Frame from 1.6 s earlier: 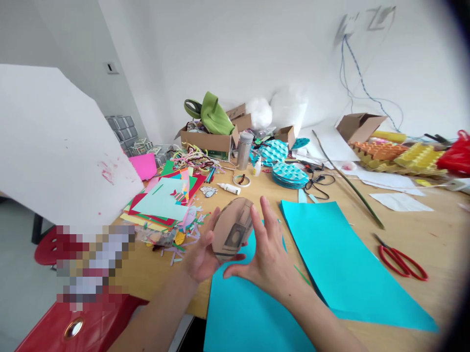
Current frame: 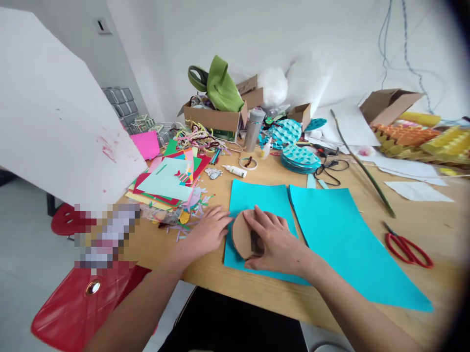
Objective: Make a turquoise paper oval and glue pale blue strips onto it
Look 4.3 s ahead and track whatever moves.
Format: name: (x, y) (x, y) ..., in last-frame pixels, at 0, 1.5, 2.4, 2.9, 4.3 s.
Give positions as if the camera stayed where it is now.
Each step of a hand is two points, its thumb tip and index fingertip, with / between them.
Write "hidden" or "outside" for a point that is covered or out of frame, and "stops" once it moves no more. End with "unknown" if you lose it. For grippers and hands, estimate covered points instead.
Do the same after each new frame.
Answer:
brown cardboard oval: (248, 235) (241, 241) (242, 242) (242, 242) (249, 253)
left hand: (227, 230)/(239, 221) (223, 256)/(226, 227) (221, 256)/(227, 227) (223, 256)/(227, 228) (228, 265)/(237, 258)
right hand: (248, 266)/(244, 213) (246, 274)/(235, 221) (247, 274)/(235, 223) (247, 275)/(234, 224) (235, 229)/(229, 209)

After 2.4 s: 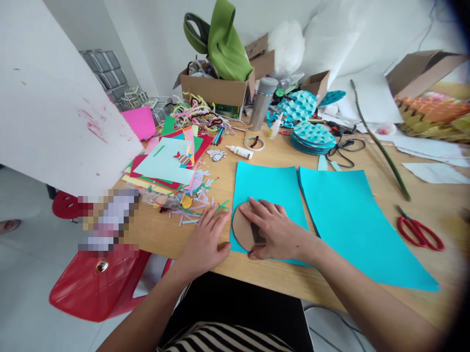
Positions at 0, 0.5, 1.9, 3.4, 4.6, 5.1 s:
brown cardboard oval: (248, 227) (248, 227) (256, 237) (255, 215) stops
stack of turquoise paper sheets: (354, 227) (354, 227) (354, 227) (352, 226) hidden (314, 167)
left hand: (227, 241)/(233, 213) (229, 241)/(233, 213) (234, 250)/(243, 243) (288, 233)/(295, 214) (286, 232)/(290, 211) (278, 200)/(273, 179)
right hand: (254, 258)/(241, 208) (253, 258)/(239, 209) (242, 214)/(235, 194) (361, 188)/(381, 199) unknown

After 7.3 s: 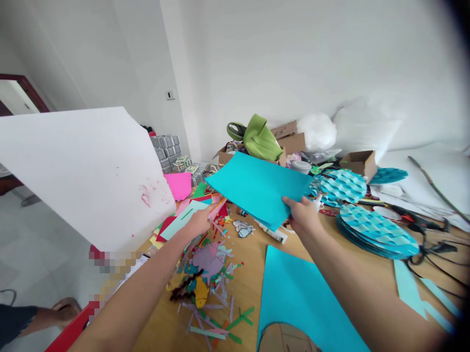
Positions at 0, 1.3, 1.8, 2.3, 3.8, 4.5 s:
stack of turquoise paper sheets: (258, 187) hidden (207, 240) (206, 233) hidden hidden
pile of multicoloured paper sheets: (187, 219) (202, 199) (200, 202) (184, 216) (193, 229) (193, 229)
left hand: (208, 220)/(217, 206) (209, 209)/(208, 204) (207, 208)/(206, 203) (213, 217)/(215, 214) outside outside

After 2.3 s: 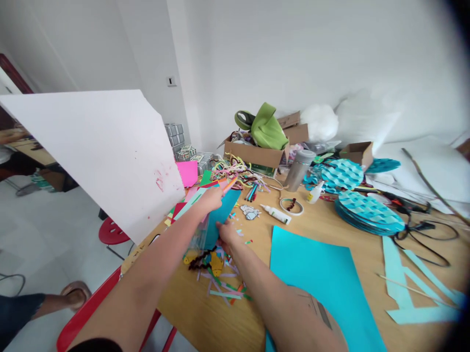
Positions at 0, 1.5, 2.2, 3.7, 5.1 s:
red-handled scissors: hidden outside outside outside (352, 239)
white glue tube: (277, 214) (277, 214) (277, 214) (277, 214) (337, 225)
pile of multicoloured paper sheets: (197, 199) (204, 214) stops
left hand: (223, 201)/(225, 198) outside outside/(374, 323) outside (273, 344)/(281, 332)
right hand: (215, 214)/(212, 217) outside/(307, 326) (448, 320)/(419, 303) outside (352, 242)/(358, 238)

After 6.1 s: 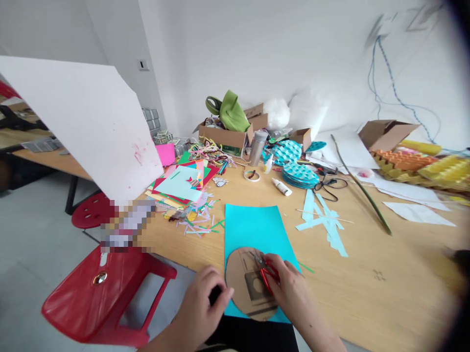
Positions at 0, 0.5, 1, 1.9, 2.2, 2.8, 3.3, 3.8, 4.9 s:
brown cardboard oval: (251, 283) (253, 300) (266, 341) (270, 178) (260, 181) (253, 177) (254, 178) (256, 181) (258, 183)
single turquoise paper sheet: (258, 249) (258, 262) (256, 276) (262, 164) (248, 172) (236, 171) (236, 173) (237, 174) (232, 178)
red-handled scissors: (266, 272) (270, 287) (279, 320) (321, 209) (294, 197) (289, 201) (285, 203) stops
left hand: (228, 284)/(224, 294) (221, 276)/(223, 287) (251, 315)/(259, 301) (250, 183)/(249, 168) (244, 183)/(243, 173) (240, 182)/(236, 173) (240, 183)/(236, 173) (242, 185)/(237, 176) (245, 187)/(242, 180)
right hand: (268, 268)/(262, 260) (271, 283)/(264, 274) (277, 310)/(269, 298) (329, 194)/(310, 191) (299, 185)/(286, 186) (283, 194)/(279, 204) (281, 196)/(270, 206) (277, 196)/(271, 208) (273, 195)/(275, 209)

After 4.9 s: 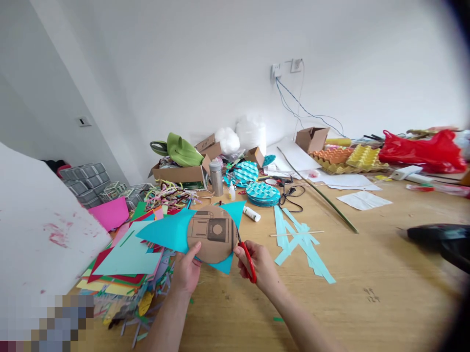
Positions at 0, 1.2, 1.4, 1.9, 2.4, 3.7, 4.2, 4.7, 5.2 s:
brown cardboard oval: (211, 234) (208, 240) (209, 238) (210, 237) (212, 237) (215, 241) (215, 242) (209, 237) (218, 272)
single turquoise paper sheet: (189, 228) (183, 236) (184, 234) (185, 235) (185, 235) (188, 237) (189, 237) (183, 236) (216, 240)
red-handled scissors: (245, 257) (244, 259) (244, 258) (244, 258) (244, 258) (248, 256) (251, 257) (260, 240) (279, 230)
left hand: (201, 240)/(199, 229) (179, 236)/(179, 223) (187, 240)/(180, 223) (189, 238)/(180, 224) (192, 239)/(182, 224) (194, 242)/(185, 225) (194, 242)/(186, 225) (187, 239)/(181, 224) (193, 252)/(193, 232)
right hand: (231, 244)/(242, 258) (228, 250)/(241, 261) (231, 248)/(241, 262) (231, 245)/(239, 259) (232, 245)/(240, 258) (233, 243)/(245, 258) (232, 246)/(247, 257) (259, 223)/(245, 238) (282, 210)/(257, 235)

